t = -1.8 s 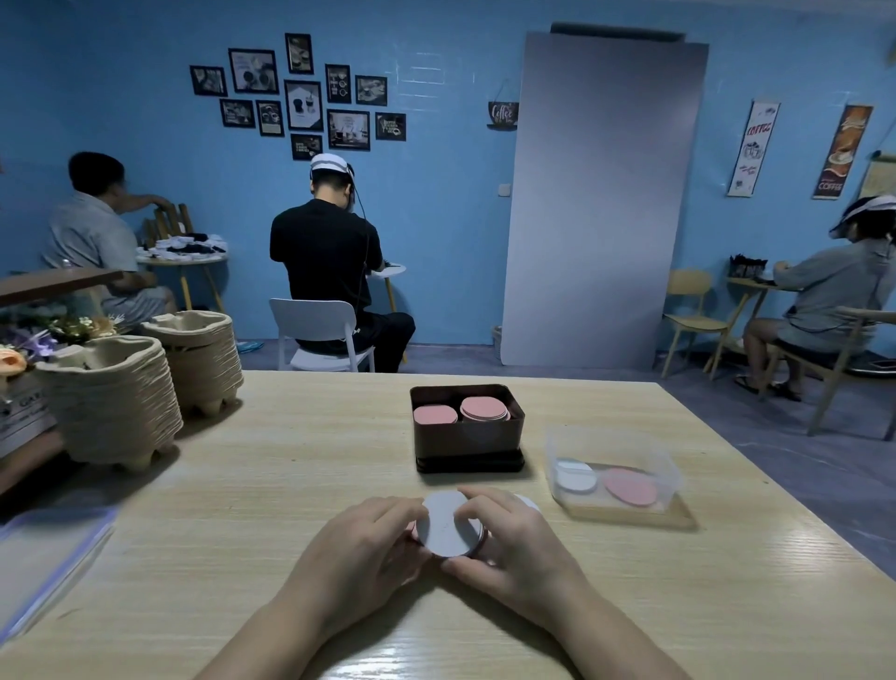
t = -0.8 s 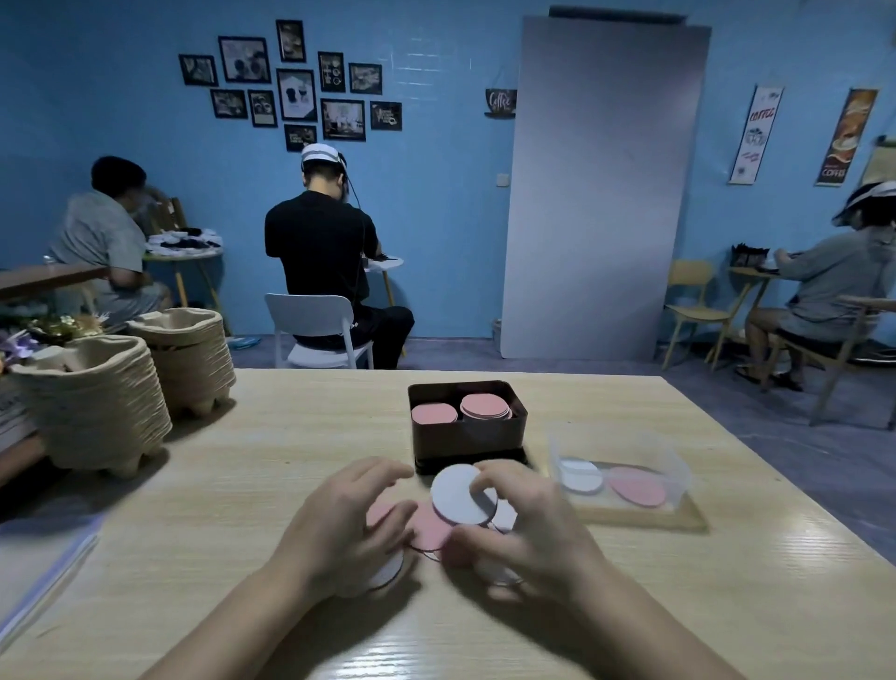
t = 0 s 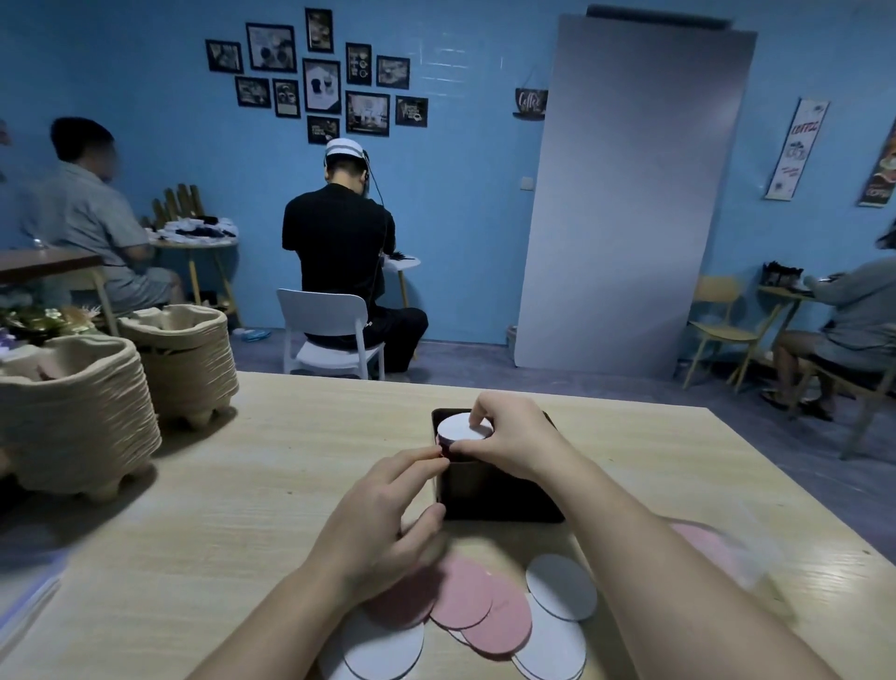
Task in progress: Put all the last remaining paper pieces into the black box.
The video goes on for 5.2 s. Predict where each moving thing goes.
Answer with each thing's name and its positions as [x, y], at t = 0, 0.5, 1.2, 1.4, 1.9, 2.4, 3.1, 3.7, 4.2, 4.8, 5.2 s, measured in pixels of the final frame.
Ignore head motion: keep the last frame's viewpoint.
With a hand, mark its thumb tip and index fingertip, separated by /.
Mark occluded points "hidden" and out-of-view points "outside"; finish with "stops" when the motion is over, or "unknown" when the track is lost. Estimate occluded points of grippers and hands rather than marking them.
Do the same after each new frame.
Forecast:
pink paper disc: [403, 592] [403, 592] [405, 605] [405, 601] [410, 603] [430, 611] hidden hidden hidden hidden hidden
left hand: [438, 506]/[451, 462] [425, 508]/[439, 473] [421, 635]/[416, 568] [412, 623]/[410, 552] [420, 628]/[413, 568] [449, 666]/[440, 580] [425, 644]/[425, 570] [430, 653]/[432, 578] [422, 645]/[430, 583] outside/[400, 565] [382, 673]/[394, 560]
right hand: [448, 444]/[475, 426] [486, 433]/[495, 434] [452, 645]/[465, 598] [454, 644]/[458, 586] [466, 638]/[469, 583] [458, 654]/[454, 589] [463, 647]/[460, 592] [461, 651]/[454, 597] [454, 667]/[457, 613] [467, 654]/[479, 604] [465, 653]/[479, 606]

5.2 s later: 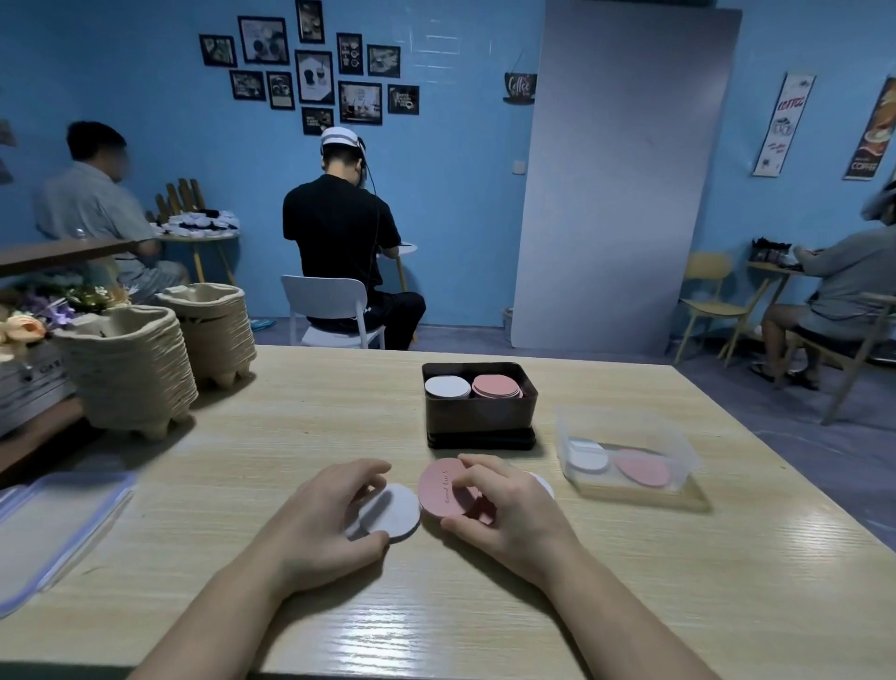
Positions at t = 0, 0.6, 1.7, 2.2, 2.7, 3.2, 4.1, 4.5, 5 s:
white paper disc: [389, 512] [422, 491] [439, 490] [443, 492] [449, 487] hidden hidden hidden hidden
white paper disc: [358, 530] [358, 530] [358, 530] [365, 524] [406, 485] [449, 470] [448, 475] [462, 460] [514, 361]
left hand: [383, 538]/[391, 464] [419, 523]/[418, 469] [417, 517]/[418, 467] [375, 547]/[381, 476] [412, 522]/[408, 462] [441, 514]/[439, 458] [423, 509]/[431, 458] [430, 492]/[437, 454] [449, 422]/[449, 400]
right hand: [444, 524]/[457, 496] [441, 524]/[441, 475] [441, 529]/[450, 495] [442, 532]/[458, 502] [445, 522]/[459, 492] [449, 511]/[460, 484] [447, 515]/[456, 485] [455, 497]/[468, 470] [501, 384]/[522, 372]

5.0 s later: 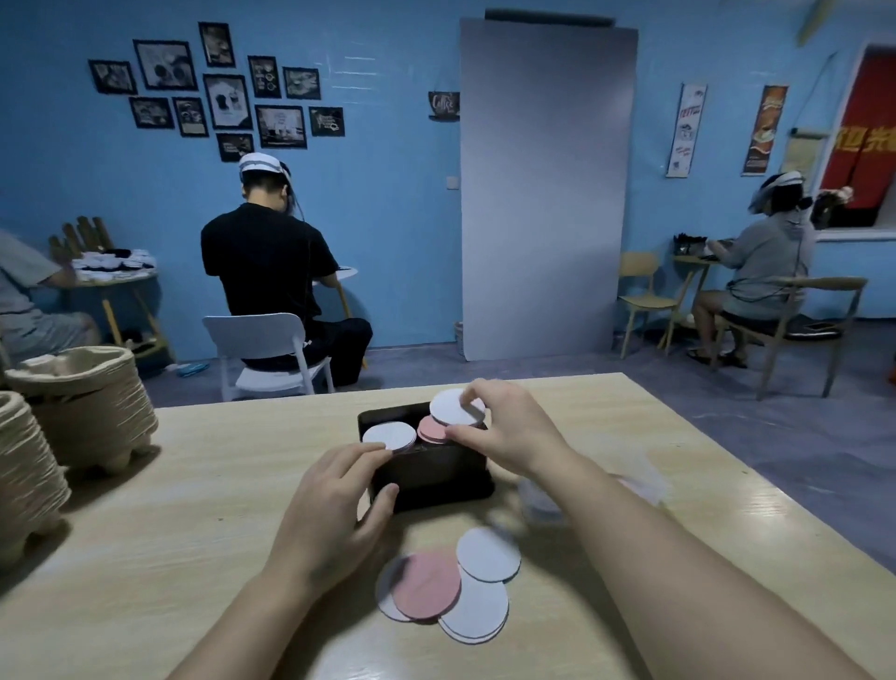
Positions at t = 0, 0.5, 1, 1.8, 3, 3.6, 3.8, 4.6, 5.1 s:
white paper disc: [458, 407] [438, 422] stops
pink paper disc: [426, 583] [426, 583] [426, 583] [460, 536] hidden hidden hidden hidden hidden
white paper disc: [396, 589] [396, 589] [396, 589] [383, 549] [438, 559] [519, 558] [522, 558] [473, 547] hidden
white paper disc: [489, 554] [489, 554] [489, 554] hidden hidden [470, 579] [472, 580] [432, 558] [449, 554]
left hand: [390, 489]/[390, 458] [389, 501]/[390, 465] [407, 603]/[411, 539] [387, 578]/[379, 528] [421, 595]/[418, 556] [486, 587]/[481, 540] [492, 591]/[483, 557] [428, 597]/[419, 546] [437, 597]/[427, 534]
right hand: [448, 431]/[470, 413] [438, 426]/[449, 412] [427, 609]/[432, 548] [453, 564]/[453, 521] [446, 600]/[433, 544] [518, 599]/[520, 542] [518, 600]/[521, 547] [462, 580]/[460, 507] [456, 591]/[453, 526]

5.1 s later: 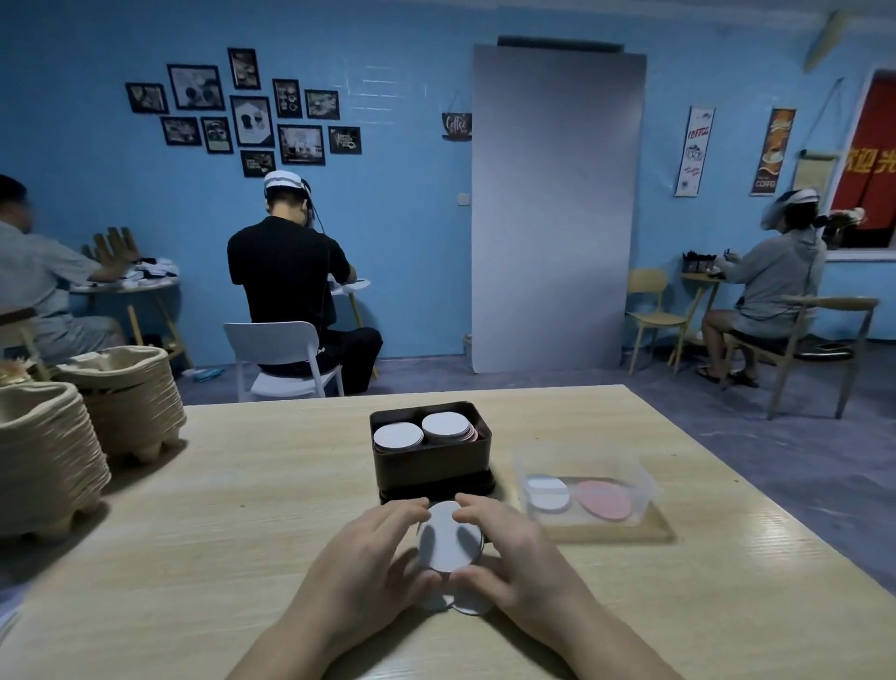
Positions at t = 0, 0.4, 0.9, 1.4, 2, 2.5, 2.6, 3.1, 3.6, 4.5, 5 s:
white paper disc: [449, 536] [453, 536] [470, 523] [478, 515] hidden hidden hidden hidden hidden hidden hidden
white paper disc: [433, 592] [433, 592] [432, 574] [417, 526] [450, 542] [459, 534] [460, 534] [469, 541] [508, 534] hidden hidden
white paper disc: [472, 596] [472, 596] [472, 596] [472, 596] [472, 596] [472, 596] [472, 596] [472, 596] [472, 583] [432, 539] [447, 527]
left hand: [437, 577]/[430, 521] [414, 572]/[425, 534] [444, 603]/[434, 542] [428, 558]/[412, 514] [447, 589]/[444, 535] [431, 566]/[443, 541] [433, 565]/[444, 539] [444, 573]/[449, 537] [474, 602]/[469, 525] [433, 571]/[424, 519] [429, 564]/[426, 522]
right hand: [455, 572]/[454, 515] [455, 575]/[454, 526] [468, 559]/[476, 528] [474, 549]/[491, 526] [457, 575]/[466, 550] [462, 572]/[467, 539] [462, 574]/[467, 543] [470, 581]/[482, 550] [500, 573]/[519, 549] [436, 572]/[442, 537] [445, 572]/[460, 534]

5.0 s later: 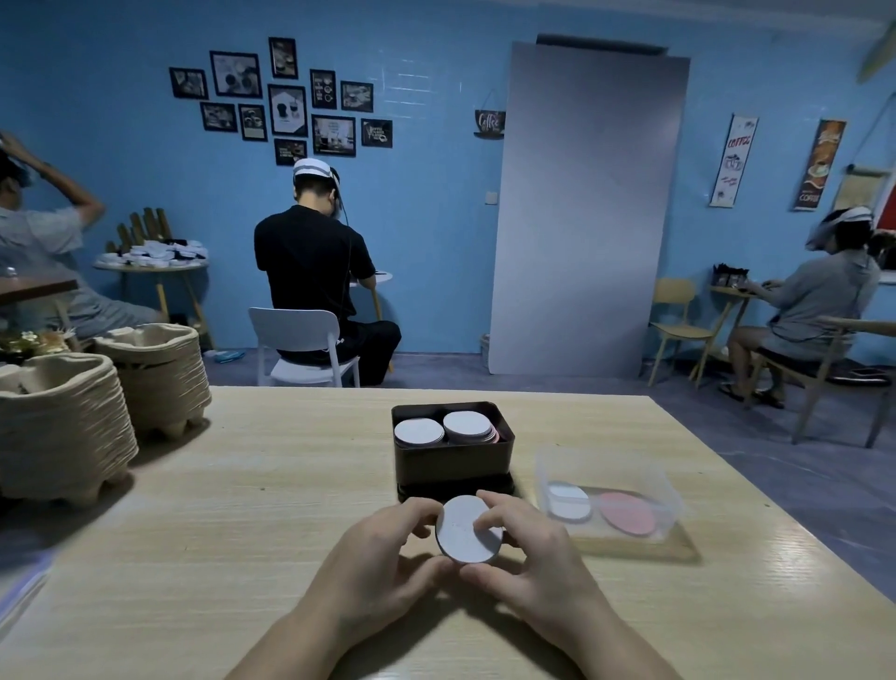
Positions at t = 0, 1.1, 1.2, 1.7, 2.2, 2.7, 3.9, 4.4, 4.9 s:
white paper disc: [469, 529] [473, 518] [475, 503] [440, 401] [418, 426] stops
left hand: [448, 565]/[446, 521] [446, 552]/[443, 497] [439, 533]/[438, 485] [401, 473]/[410, 446] [399, 476]/[409, 444] [400, 482]/[406, 451] [556, 521]/[569, 500] [557, 519]/[569, 502] [550, 515]/[569, 501]
right hand: [463, 574]/[480, 537] [469, 556]/[478, 523] [470, 542]/[478, 508] [433, 424]/[445, 400] [405, 443]/[421, 416] [454, 442]/[468, 448] [573, 493]/[572, 466] [578, 517]/[564, 479] [587, 504]/[579, 478]

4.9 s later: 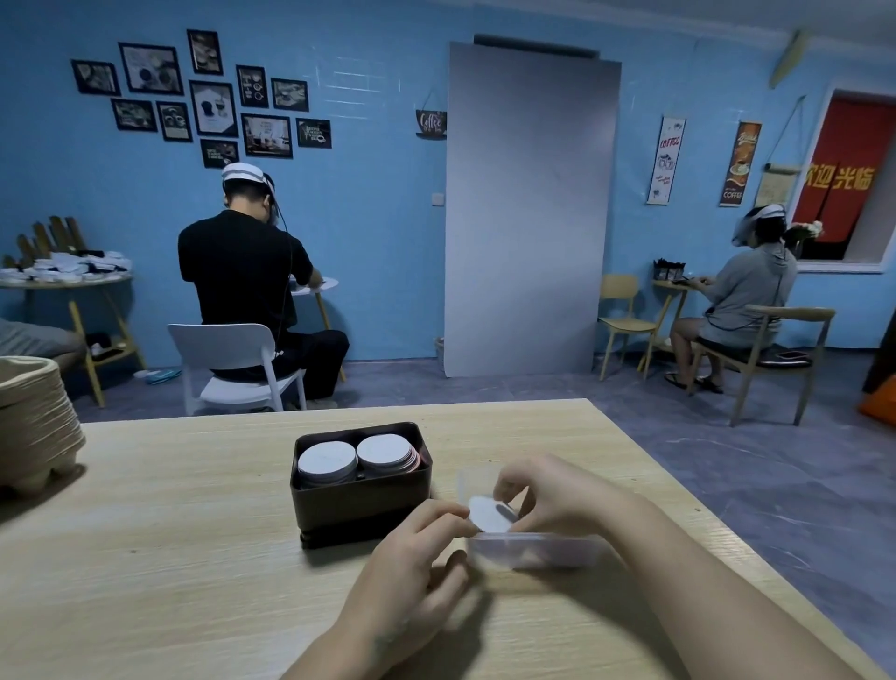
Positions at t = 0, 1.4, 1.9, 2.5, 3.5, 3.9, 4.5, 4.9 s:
small stack of white paper discs: [491, 515] [490, 527] [498, 516] [485, 471] [383, 448] stops
pink paper disc: hidden hidden [494, 540] [494, 540] [494, 540] [494, 540] [492, 535] [491, 516]
left hand: [462, 557]/[483, 537] [463, 550]/[480, 536] [464, 549]/[483, 533] [447, 529]/[460, 511] [325, 499]/[335, 488] [433, 530]/[451, 507] [452, 556]/[475, 519] [455, 559]/[477, 521]
right hand: [510, 533]/[502, 504] [500, 533]/[496, 509] [509, 525]/[501, 498] [494, 490]/[490, 463] [405, 445]/[412, 434] [508, 514]/[506, 497] [507, 530]/[494, 519] [509, 525]/[496, 500]

